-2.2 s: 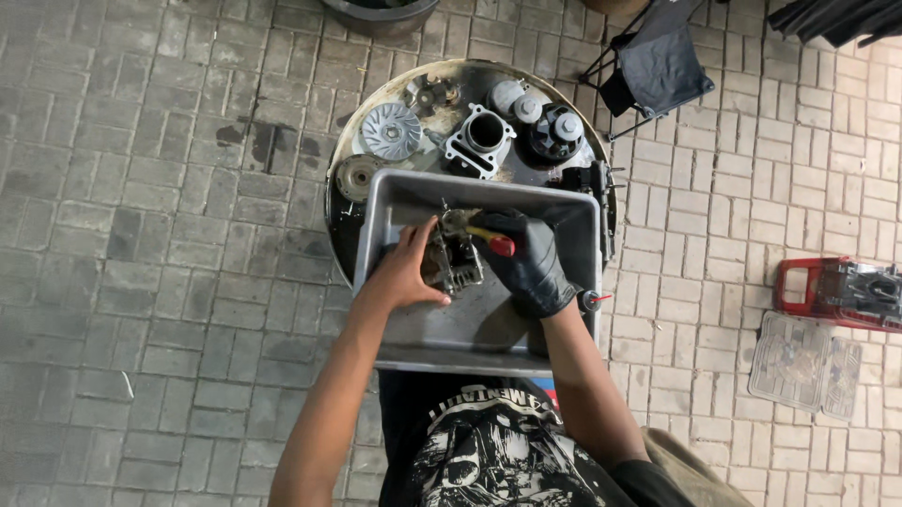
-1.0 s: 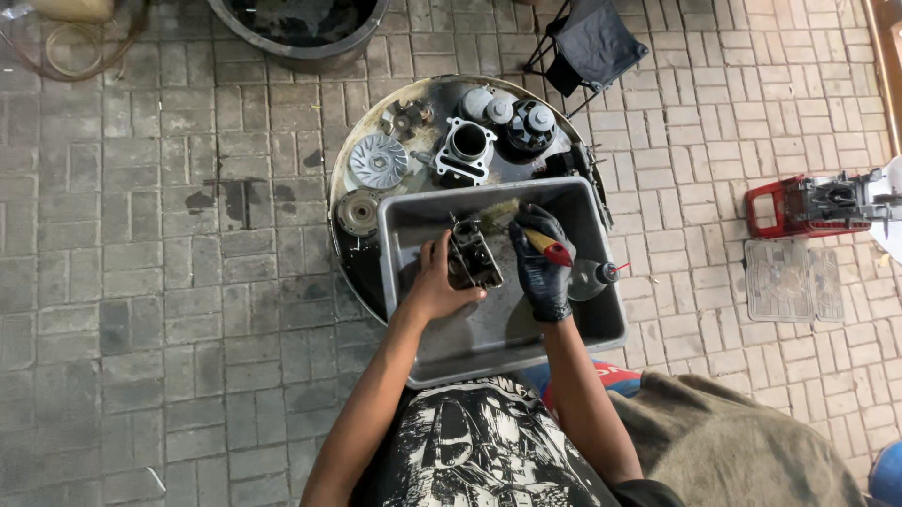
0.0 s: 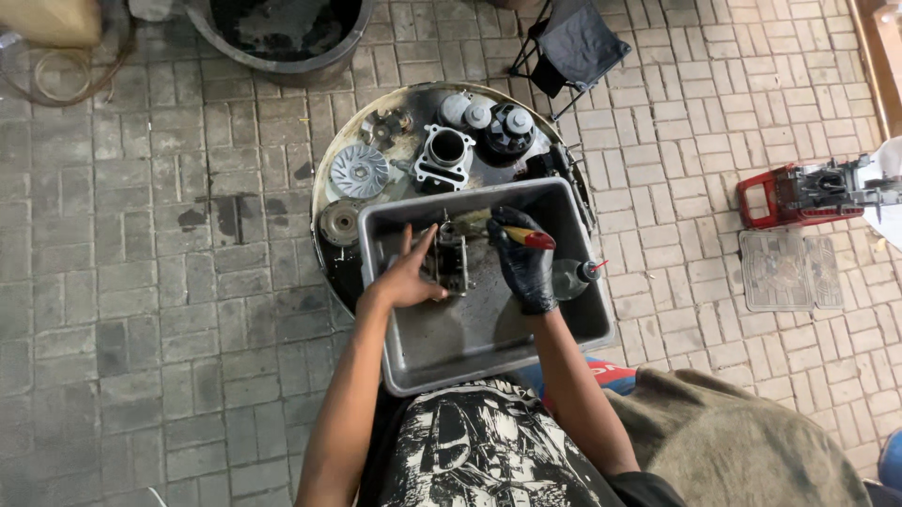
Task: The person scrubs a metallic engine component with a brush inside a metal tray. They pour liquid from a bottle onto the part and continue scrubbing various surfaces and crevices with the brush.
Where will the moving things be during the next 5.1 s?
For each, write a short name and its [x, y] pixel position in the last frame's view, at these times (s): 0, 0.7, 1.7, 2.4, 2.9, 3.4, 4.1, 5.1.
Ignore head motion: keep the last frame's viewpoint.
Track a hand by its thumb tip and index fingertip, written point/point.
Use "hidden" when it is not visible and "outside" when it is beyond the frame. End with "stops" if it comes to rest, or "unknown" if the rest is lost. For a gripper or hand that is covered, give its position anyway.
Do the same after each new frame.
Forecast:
brush with red-tipped yellow handle: [505, 230] [507, 238] [496, 243] [488, 233] [481, 241] [492, 219] [462, 218] [445, 221]
left hand: [444, 297]/[433, 227] [438, 282]/[451, 240] [437, 286]/[452, 246] [439, 289]/[432, 230] [437, 288]/[430, 232] [438, 289]/[428, 236] [437, 285]/[401, 223] [432, 281]/[401, 216]
right hand: [489, 222]/[493, 214] [490, 228]/[495, 227] [481, 247]/[490, 245] [476, 225]/[478, 218] [473, 239]/[481, 234] [482, 213]/[487, 208] [450, 209]/[459, 211] [442, 223]/[445, 217]

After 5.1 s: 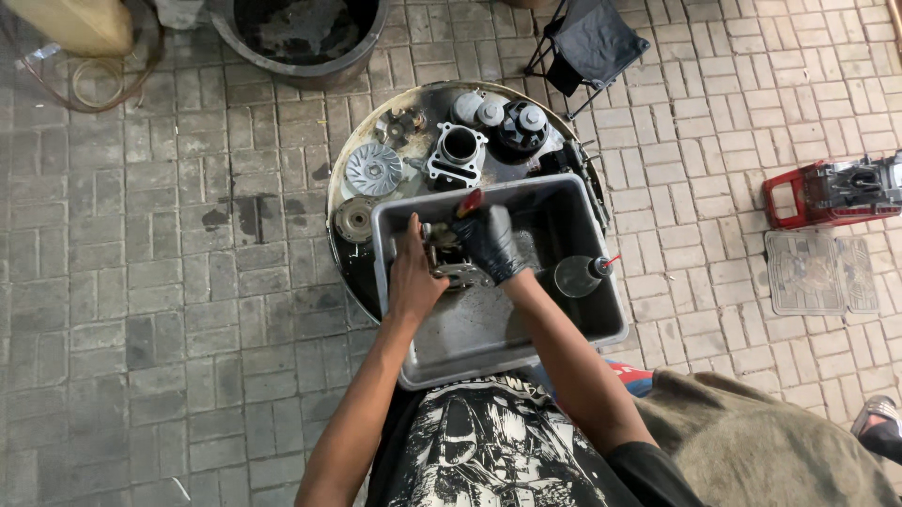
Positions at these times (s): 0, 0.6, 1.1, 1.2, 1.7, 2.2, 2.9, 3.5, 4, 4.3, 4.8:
brush with red-tipped yellow handle: [457, 220] [479, 214] [478, 209] [470, 214] [517, 218] [517, 225] [495, 252] [509, 252] [490, 246] [496, 240] [497, 242]
left hand: [443, 278]/[413, 215] [444, 281]/[416, 216] [446, 280]/[419, 213] [446, 277]/[418, 210] [447, 280]/[416, 212] [444, 281]/[427, 219] [448, 278]/[447, 227] [450, 284]/[434, 220] [449, 285]/[439, 217] stops
right hand: [453, 221]/[457, 216] [475, 213]/[482, 207] [470, 199]/[480, 199] [457, 214]/[466, 206] [502, 215]/[513, 220] [507, 213]/[510, 207] [471, 243]/[481, 229] [495, 239]/[500, 242] [461, 235]/[470, 235] [473, 224]/[480, 223] [488, 230]/[491, 227]

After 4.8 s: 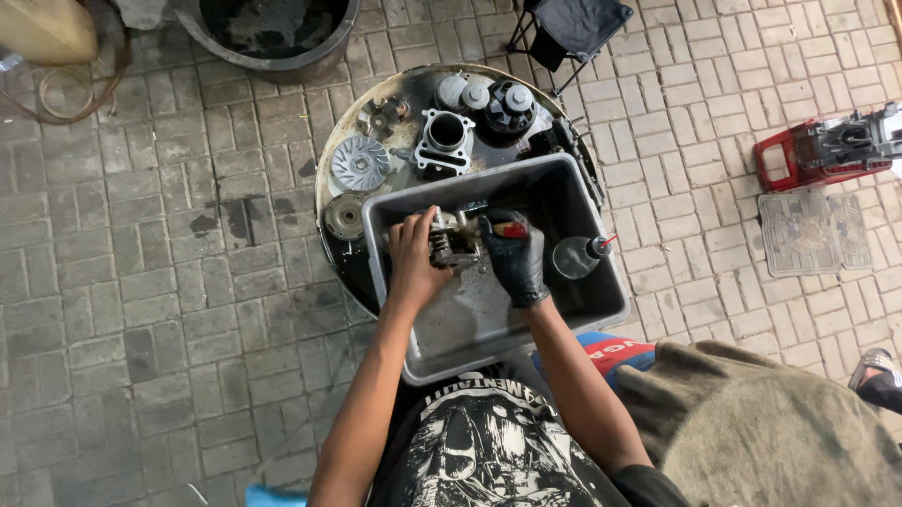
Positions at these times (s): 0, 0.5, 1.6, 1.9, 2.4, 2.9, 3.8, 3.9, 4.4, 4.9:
brush with red-tipped yellow handle: [492, 230] [488, 236] [511, 211] [495, 214] [512, 200] [476, 234] [496, 232] [492, 238] [489, 233] [492, 230]
right hand: [481, 218]/[485, 215] [467, 223]/[472, 224] [502, 200]/[508, 190] [482, 214]/[486, 215] [485, 188]/[493, 180] [452, 225]/[460, 219] [485, 216]/[494, 218] [477, 220]/[483, 223] [481, 216]/[484, 219] [473, 221]/[483, 210]

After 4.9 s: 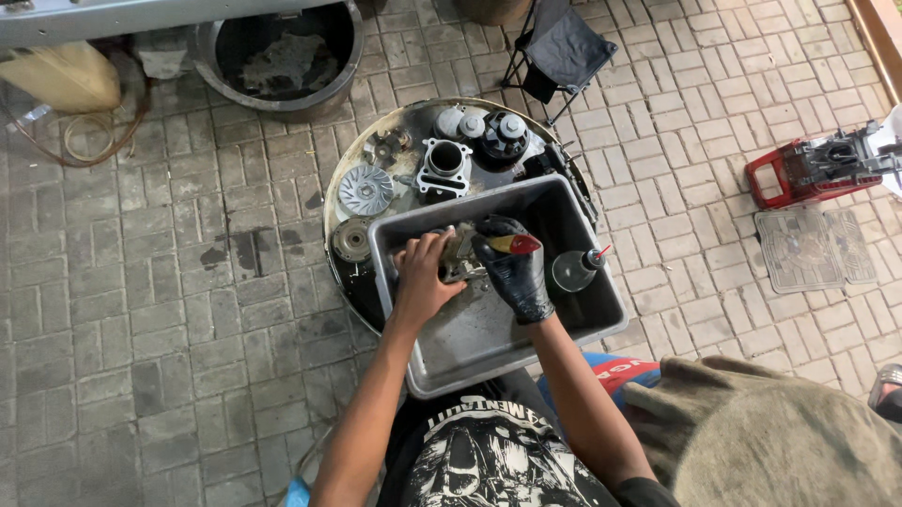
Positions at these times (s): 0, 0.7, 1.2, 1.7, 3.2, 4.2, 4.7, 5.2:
brush with red-tipped yellow handle: [490, 244] [478, 259] [487, 277] [487, 273] [494, 233] [488, 242] [492, 241] [501, 246]
left hand: [461, 288]/[452, 232] [463, 287]/[450, 232] [469, 288]/[465, 235] [470, 288]/[460, 234] [456, 292]/[441, 243] [456, 291]/[444, 247] [456, 289]/[432, 231] [459, 294]/[435, 234]
right hand: [472, 235]/[481, 225] [461, 260]/[461, 238] [474, 284]/[471, 265] [475, 278]/[471, 262] [478, 226]/[490, 224] [469, 227]/[481, 234] [477, 227]/[484, 230] [475, 232]/[486, 235]

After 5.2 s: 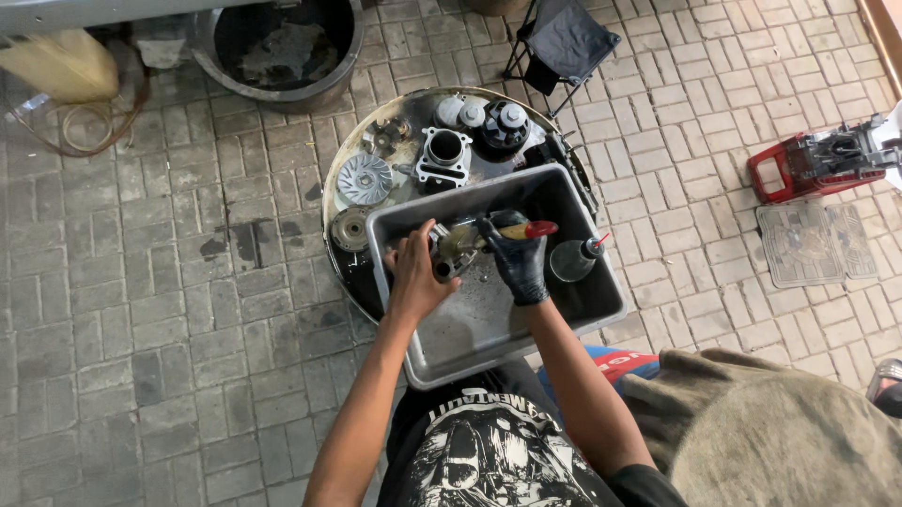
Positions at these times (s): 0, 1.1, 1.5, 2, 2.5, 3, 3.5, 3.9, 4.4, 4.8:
brush with red-tipped yellow handle: [499, 234] [511, 240] [519, 245] [494, 243] [457, 261] [472, 251] [463, 258] [503, 213] [494, 214] [470, 220]
left hand: [457, 282]/[432, 222] [447, 289]/[457, 237] [449, 293]/[456, 229] [446, 278]/[430, 222] [451, 277]/[440, 231] [454, 281]/[441, 234] [451, 275]/[437, 230] [443, 267]/[429, 223] [446, 283]/[430, 243] [443, 275]/[431, 240]
right hand: [473, 220]/[484, 223] [497, 228]/[504, 236] [499, 226]/[510, 236] [478, 222]/[487, 233] [441, 259]/[448, 254] [456, 242]/[463, 236] [450, 248]/[456, 246] [496, 203]/[509, 200] [484, 212]/[492, 220] [462, 210]/[467, 207]

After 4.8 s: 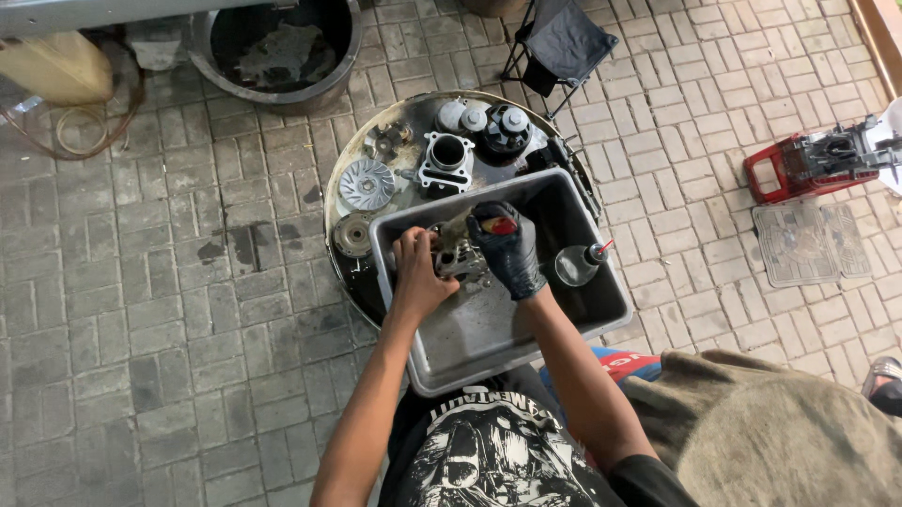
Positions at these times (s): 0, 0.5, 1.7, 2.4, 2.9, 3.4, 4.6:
metal engine cylinder head: [452, 255] [451, 255] [456, 261] [458, 276] stops
brush with red-tipped yellow handle: [478, 227] [467, 230] [503, 214] [516, 242] [526, 264] [522, 285] [534, 279]
left hand: [449, 281]/[437, 246] [449, 284]/[438, 248] [461, 293]/[439, 256] [463, 285]/[444, 266] [463, 288]/[447, 267] [467, 290]/[451, 268] [452, 278]/[441, 263]
right hand: [470, 217]/[474, 214] [452, 227]/[457, 218] [484, 208]/[488, 211] [493, 232]/[501, 227] [501, 264]/[502, 264] [508, 278]/[506, 267] [522, 282]/[514, 271]

